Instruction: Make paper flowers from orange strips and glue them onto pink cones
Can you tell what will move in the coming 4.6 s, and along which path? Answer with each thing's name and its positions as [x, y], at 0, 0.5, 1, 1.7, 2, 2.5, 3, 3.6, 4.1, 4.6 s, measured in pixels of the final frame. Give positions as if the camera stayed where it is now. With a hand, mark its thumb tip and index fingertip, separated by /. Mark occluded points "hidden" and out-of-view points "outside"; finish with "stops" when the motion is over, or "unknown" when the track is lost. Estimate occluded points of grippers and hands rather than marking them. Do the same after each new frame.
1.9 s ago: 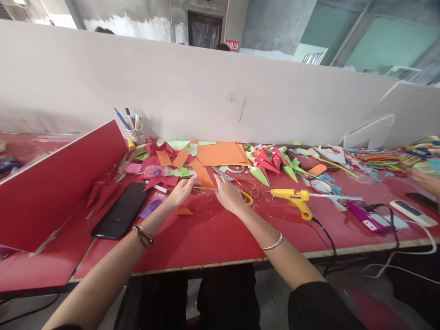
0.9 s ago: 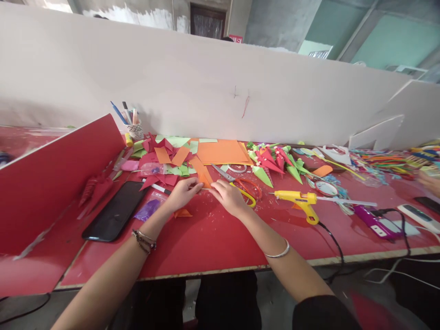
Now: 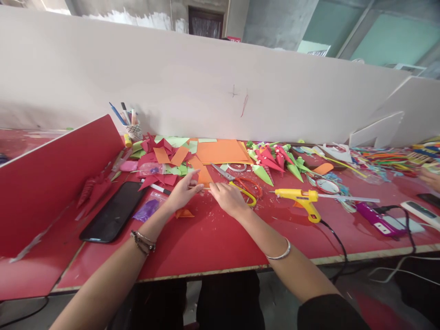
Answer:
left hand: [204, 185]/[202, 173] [202, 190]/[203, 191] [205, 187]/[208, 189] [206, 194]/[200, 195] [206, 195]/[202, 196] [205, 194]/[200, 200] [206, 191]/[202, 198] [206, 196]/[207, 196] [204, 192]/[204, 196] [203, 190]/[199, 198]

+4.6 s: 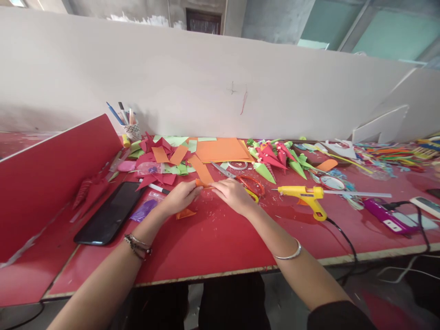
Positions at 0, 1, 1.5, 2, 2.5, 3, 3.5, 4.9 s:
orange paper strip coiled into a cone: [200, 183] [205, 191] [200, 187] [202, 190] [203, 192] hidden hidden hidden
left hand: [202, 188]/[199, 197] [206, 195]/[201, 203] [205, 189]/[197, 205] [209, 200]/[202, 207] [204, 186]/[198, 202] [212, 203]/[200, 207] [207, 190]/[199, 205] [210, 200]/[204, 201]
right hand: [214, 189]/[209, 187] [212, 197]/[215, 205] [209, 194]/[209, 195] [212, 202]/[215, 211] [209, 195]/[208, 195] [214, 202]/[216, 212] [210, 195]/[213, 197] [214, 198]/[221, 209]

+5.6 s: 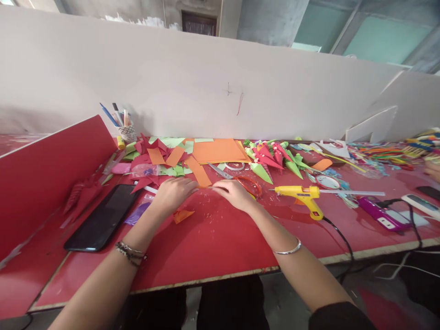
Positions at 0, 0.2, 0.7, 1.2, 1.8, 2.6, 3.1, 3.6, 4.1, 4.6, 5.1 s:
orange paper strip coiled into a cone: hidden [193, 183] [185, 177] [194, 182] [193, 185] [201, 191] [203, 193] stops
thin wooden stick: [208, 188] [207, 183] [215, 169] [216, 177] stops
left hand: [197, 189]/[194, 189] [191, 186]/[190, 185] [185, 184]/[180, 183] [191, 182]/[191, 181] [190, 188]/[191, 174] [195, 186]/[197, 185] [202, 189]/[202, 192] [201, 187]/[204, 191] [204, 198]/[205, 189] stops
right hand: [215, 189]/[212, 192] [218, 184]/[215, 185] [228, 176]/[223, 177] [226, 181]/[220, 173] [214, 191]/[207, 185] [208, 195]/[206, 190] [206, 197]/[203, 195] [207, 196]/[207, 198] [208, 197]/[201, 196] [207, 197]/[202, 197] [208, 198]/[205, 199]

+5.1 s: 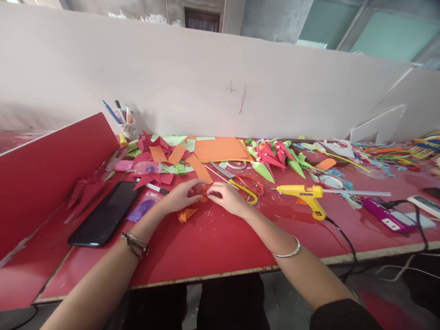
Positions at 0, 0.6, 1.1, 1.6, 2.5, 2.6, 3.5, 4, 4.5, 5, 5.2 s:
orange spiral paper cone: [186, 215] [186, 215] [186, 215] [186, 215] [185, 219] [184, 221] [202, 192] [202, 187] stops
left hand: [202, 196]/[209, 186] [196, 193]/[204, 184] [197, 193]/[205, 190] [200, 192]/[204, 189] [189, 173]/[193, 178] [189, 174]/[193, 178] [205, 198]/[207, 199] [202, 191]/[209, 187] stops
right hand: [209, 196]/[206, 197] [211, 198]/[211, 198] [209, 198]/[210, 199] [210, 197]/[207, 198] [191, 215]/[187, 210] [191, 215]/[188, 213] [209, 191]/[204, 189] stops

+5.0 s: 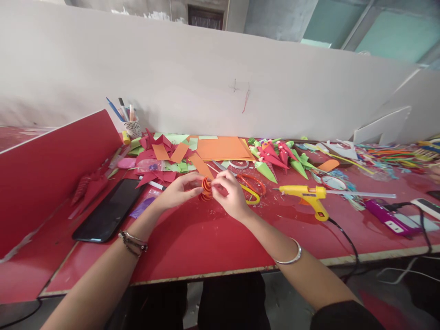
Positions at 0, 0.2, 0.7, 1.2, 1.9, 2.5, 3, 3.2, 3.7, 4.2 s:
orange spiral paper cone: [207, 185] [206, 185] [206, 185] [206, 185] [207, 185] [207, 186] [207, 186] [206, 186] [209, 184] [217, 172]
left hand: [206, 189]/[210, 185] [205, 187]/[209, 185] [204, 187]/[208, 185] [204, 189]/[207, 186] [205, 187]/[209, 184] [205, 188]/[209, 186] [204, 187]/[209, 184] [202, 187]/[208, 185] [179, 172]/[186, 169] [202, 187]/[208, 180]
right hand: [215, 187]/[211, 187] [214, 188]/[210, 188] [214, 188]/[211, 188] [215, 187]/[212, 187] [214, 189]/[211, 187] [215, 189]/[211, 188] [215, 188]/[212, 187] [215, 188]/[213, 187] [217, 186]/[215, 185] [224, 175]/[223, 176]

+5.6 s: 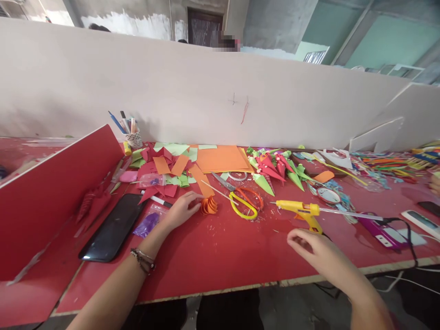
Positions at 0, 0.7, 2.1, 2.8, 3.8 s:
orange paper strip coiled into a cone: [210, 207] [210, 207] [203, 201] stops
orange spiral paper cone: [210, 203] [210, 203] [203, 197] stops
yellow hot glue gun: [304, 212] [305, 213] [239, 193] stops
left hand: [201, 203]/[206, 201] [198, 204]/[202, 204] [195, 198]/[195, 203] stops
right hand: [289, 241]/[289, 246] [301, 223]/[312, 221] [234, 198]/[240, 203] [237, 199]/[238, 200] [237, 201]/[239, 204]

